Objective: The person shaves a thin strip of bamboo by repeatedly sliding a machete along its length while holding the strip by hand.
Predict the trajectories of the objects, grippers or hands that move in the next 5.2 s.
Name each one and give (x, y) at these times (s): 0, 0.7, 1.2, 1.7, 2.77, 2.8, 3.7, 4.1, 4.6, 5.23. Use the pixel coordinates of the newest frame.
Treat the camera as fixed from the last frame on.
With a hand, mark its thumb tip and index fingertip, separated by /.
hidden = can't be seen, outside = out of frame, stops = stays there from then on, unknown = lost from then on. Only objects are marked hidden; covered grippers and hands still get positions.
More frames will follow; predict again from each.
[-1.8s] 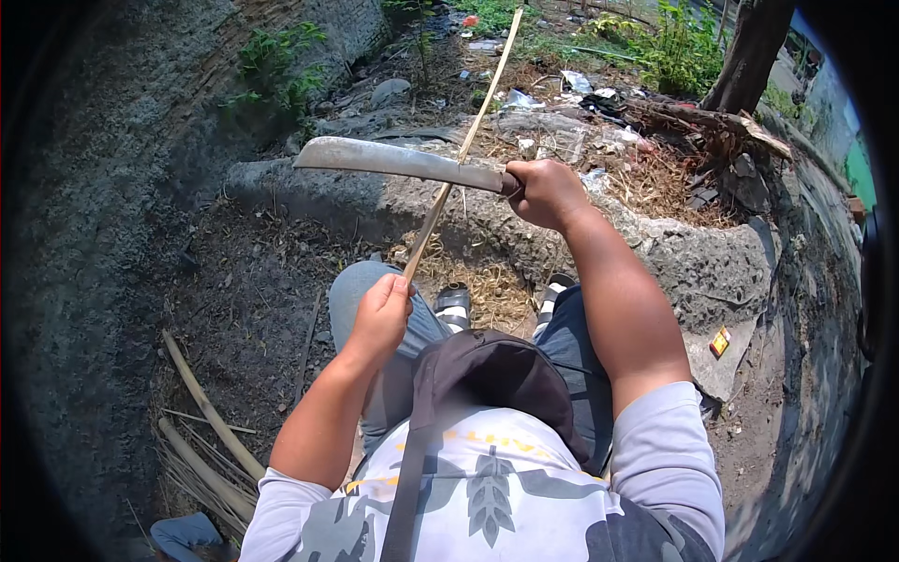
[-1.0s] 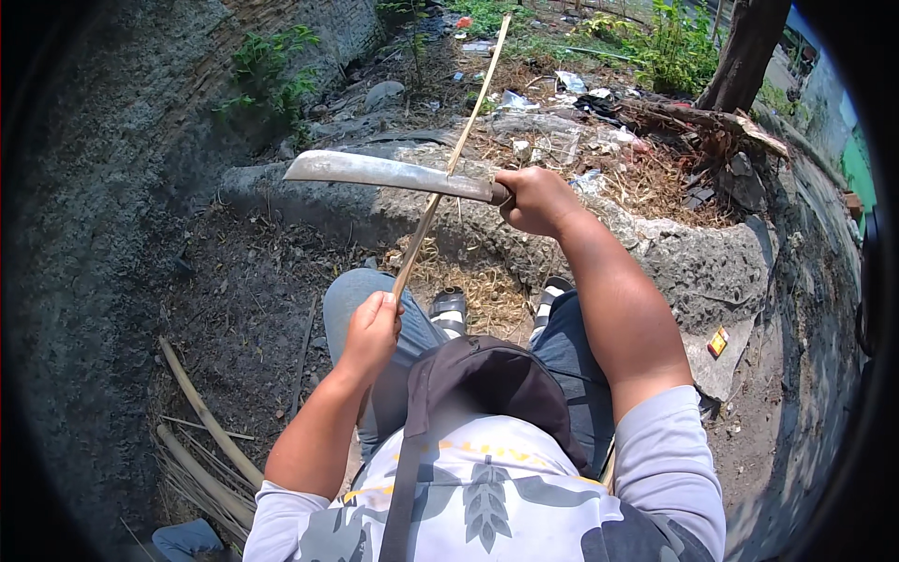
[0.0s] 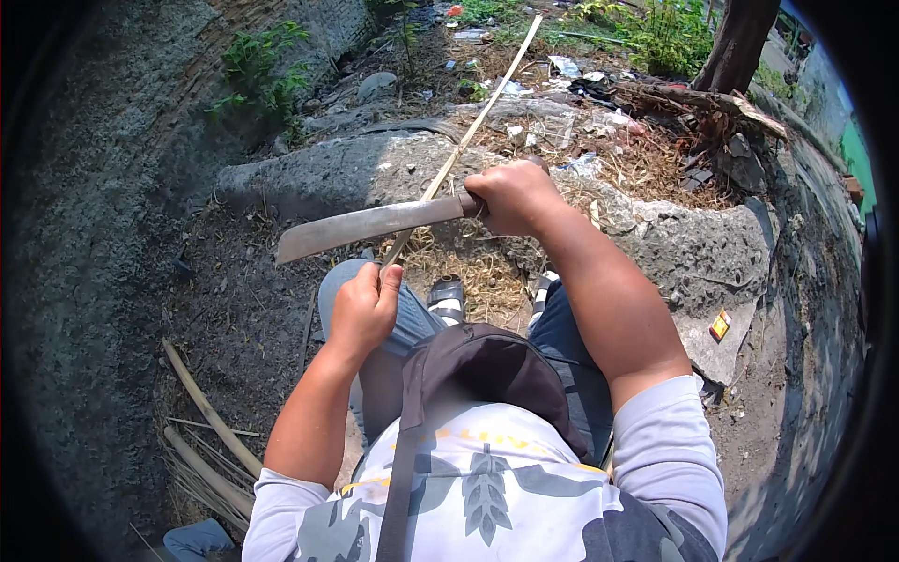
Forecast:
machete with wooden handle: (391, 219) (475, 60) (375, 225) (391, 176) (401, 166) (400, 172) (385, 175) (427, 116) (379, 181) (362, 195)
thin bamboo strip: (454, 157) (404, 141) (434, 139) (437, 144) (451, 156) (454, 158) (426, 139) (420, 139) (418, 166) (423, 175)
left hand: (393, 267)/(381, 289) (354, 274)/(345, 297) (379, 269)/(370, 280) (385, 280)/(377, 288) (391, 294)/(385, 298) (389, 295)/(384, 298) (371, 281)/(365, 280) (360, 287)/(363, 292) (360, 290)/(363, 290) (343, 303)/(347, 302)
right hand: (494, 209)/(483, 200) (526, 146)/(530, 139) (479, 207)/(474, 194) (504, 196)/(492, 183) (511, 193)/(501, 182) (510, 195)/(500, 184) (495, 183)/(499, 175) (518, 168)/(520, 163) (479, 198)/(491, 185) (464, 207)/(474, 190)

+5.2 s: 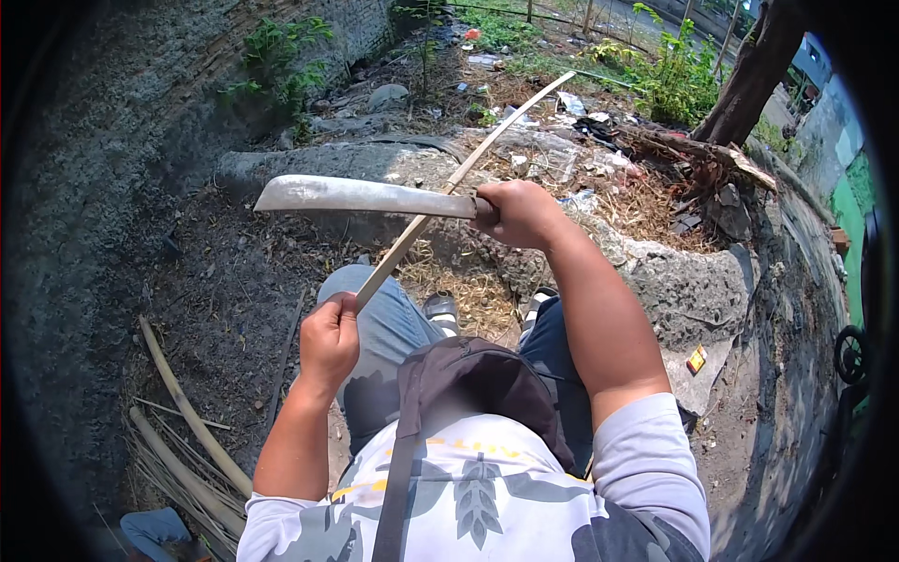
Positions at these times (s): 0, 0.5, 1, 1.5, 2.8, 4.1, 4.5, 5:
machete with wooden handle: (385, 198) (388, 256) (386, 208) (416, 177) (396, 223) (407, 202) (381, 210) (396, 205)
thin bamboo strip: (449, 188) (460, 191) (425, 176) (450, 189) (447, 199) (446, 189) (455, 165) (458, 174)
left hand: (356, 299)/(358, 300) (378, 297)/(378, 299) (359, 296)/(368, 303) (380, 308)/(381, 313) (370, 313)/(366, 321) (370, 309)/(372, 315) (382, 284)/(387, 296) (397, 268)/(400, 279)
right hand: (480, 224)/(491, 210) (485, 244)/(484, 230) (480, 230)/(488, 220) (498, 219)/(506, 208) (498, 239)/(492, 227) (497, 229)/(496, 221) (479, 231)/(481, 221) (490, 240)/(483, 230)

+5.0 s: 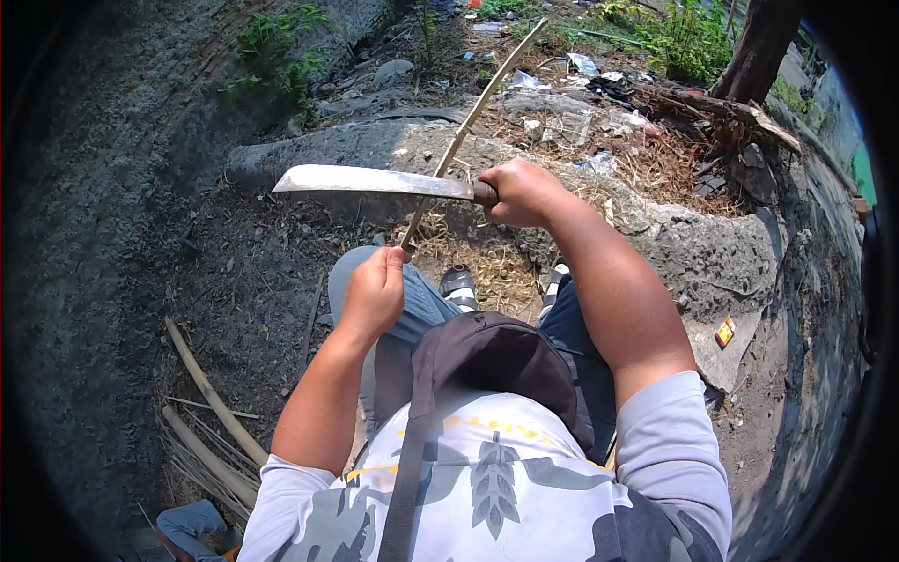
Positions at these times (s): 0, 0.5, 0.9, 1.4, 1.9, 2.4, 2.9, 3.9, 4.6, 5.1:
machete with wooden handle: (393, 183) (492, 106) (408, 180) (389, 185) (393, 185) (400, 202) (390, 205) (453, 117) (412, 149) (458, 116)
thin bamboo strip: (455, 143) (467, 180) (453, 154) (460, 131) (460, 138) (470, 149) (458, 142) (424, 163) (414, 152) (423, 154)
left hand: (398, 248)/(405, 259) (384, 285)/(387, 290) (385, 275)/(393, 277) (396, 242)/(404, 246) (395, 254)/(402, 257) (396, 268)/(401, 272) (389, 267)/(394, 272) (361, 296)/(366, 300) (350, 299)/(354, 298) (344, 313)/(344, 313)
right hand: (497, 211)/(489, 200) (553, 171)/(557, 164) (516, 196)/(508, 187) (505, 202)/(495, 192) (504, 199)/(500, 189) (512, 207)/(499, 196) (496, 212)/(487, 201) (533, 180)/(527, 171) (508, 190)/(513, 180) (529, 177)/(541, 169)

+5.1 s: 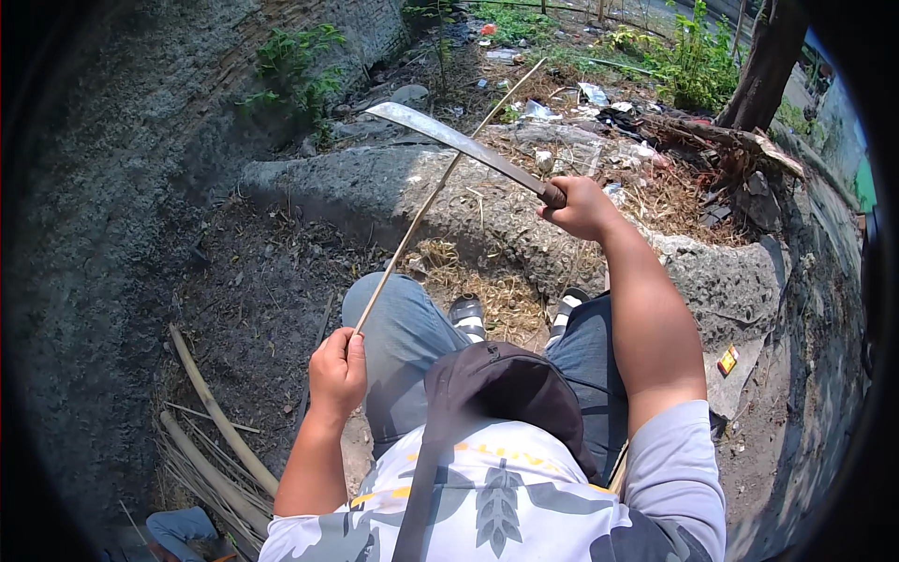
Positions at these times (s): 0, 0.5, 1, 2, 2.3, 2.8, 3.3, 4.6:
machete with wooden handle: (473, 149) (406, 226) (431, 181) (419, 212) (405, 204) (458, 139) (409, 221) (409, 228)
thin bamboo strip: (440, 185) (435, 195) (449, 205) (460, 191) (470, 175) (469, 181) (460, 180) (469, 174)
left hand: (357, 337)/(357, 336) (365, 333)/(359, 329) (362, 340)/(353, 334) (392, 305)/(381, 301) (402, 289)/(396, 284) (399, 306)/(395, 302) (406, 301)/(403, 301) (411, 291)/(411, 293)
right hand: (541, 211)/(552, 202) (502, 232)/(508, 220) (517, 221)/(527, 209) (526, 231)/(515, 222) (506, 236)/(505, 223) (528, 211)/(527, 198) (523, 240)/(511, 228) (518, 233)/(516, 224)

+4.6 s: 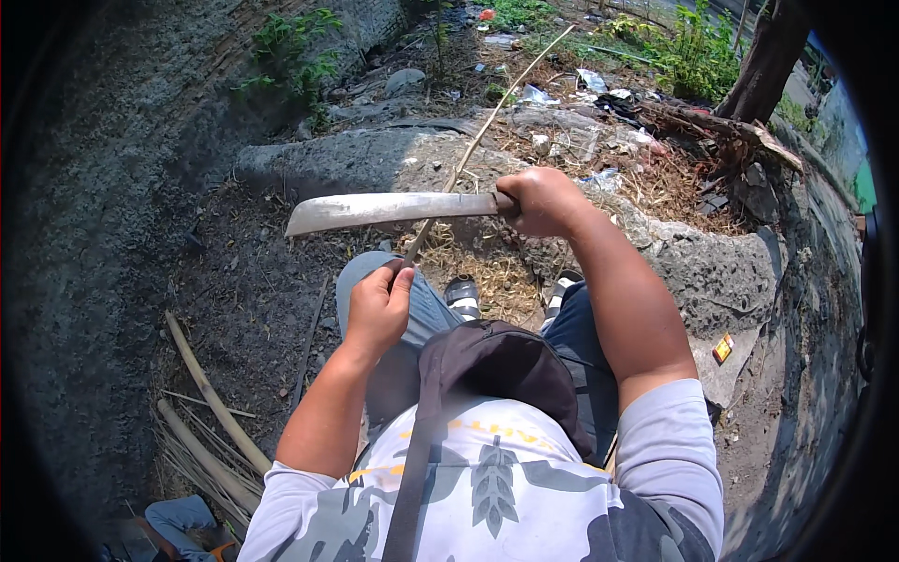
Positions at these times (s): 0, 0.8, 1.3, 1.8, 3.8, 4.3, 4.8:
machete with wooden handle: (407, 207) (473, 124) (431, 164) (420, 178) (411, 199) (396, 221) (395, 219)
thin bamboo strip: (469, 153) (468, 169) (462, 174) (478, 158) (463, 158) (471, 146) (483, 143)
left hand: (408, 269)/(409, 272) (400, 286)/(398, 285) (401, 287)/(400, 287) (406, 282)/(406, 284) (396, 277)/(400, 281) (416, 258)/(423, 266) (406, 252)/(403, 255)
right hand: (517, 214)/(515, 205) (533, 190)/(542, 183) (519, 215)/(512, 203) (530, 213)/(518, 201) (513, 222)/(509, 209) (503, 234)/(498, 221) (504, 222)/(502, 207)

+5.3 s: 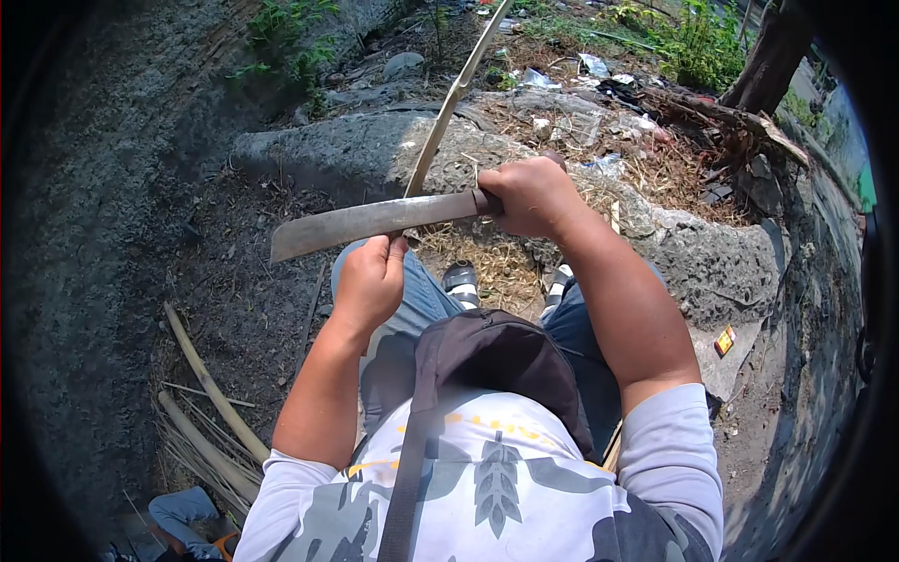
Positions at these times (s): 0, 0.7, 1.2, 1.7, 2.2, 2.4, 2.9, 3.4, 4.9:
machete with wooden handle: (393, 215) (402, 175) (388, 197) (392, 195) (382, 197) (482, 87) (395, 197) (391, 208) (398, 200)
thin bamboo strip: (442, 118) (466, 122) (473, 124) (472, 127) (450, 123) (418, 137) (439, 141) (457, 146) (452, 155)
left hand: (401, 241)/(398, 247) (415, 242)/(406, 260) (421, 237)/(414, 253) (421, 245)/(411, 260) (390, 260)/(384, 275) (365, 282)/(362, 295) (385, 277)/(382, 292) (390, 285)/(387, 295) (380, 294)/(380, 303)
right hand: (494, 212)/(497, 196) (508, 202)/(507, 191) (502, 208)/(497, 198) (504, 210)/(497, 194) (495, 199)/(489, 188) (539, 163)/(541, 156) (500, 213)/(497, 197) (498, 218)/(491, 206) (502, 222)/(499, 207)

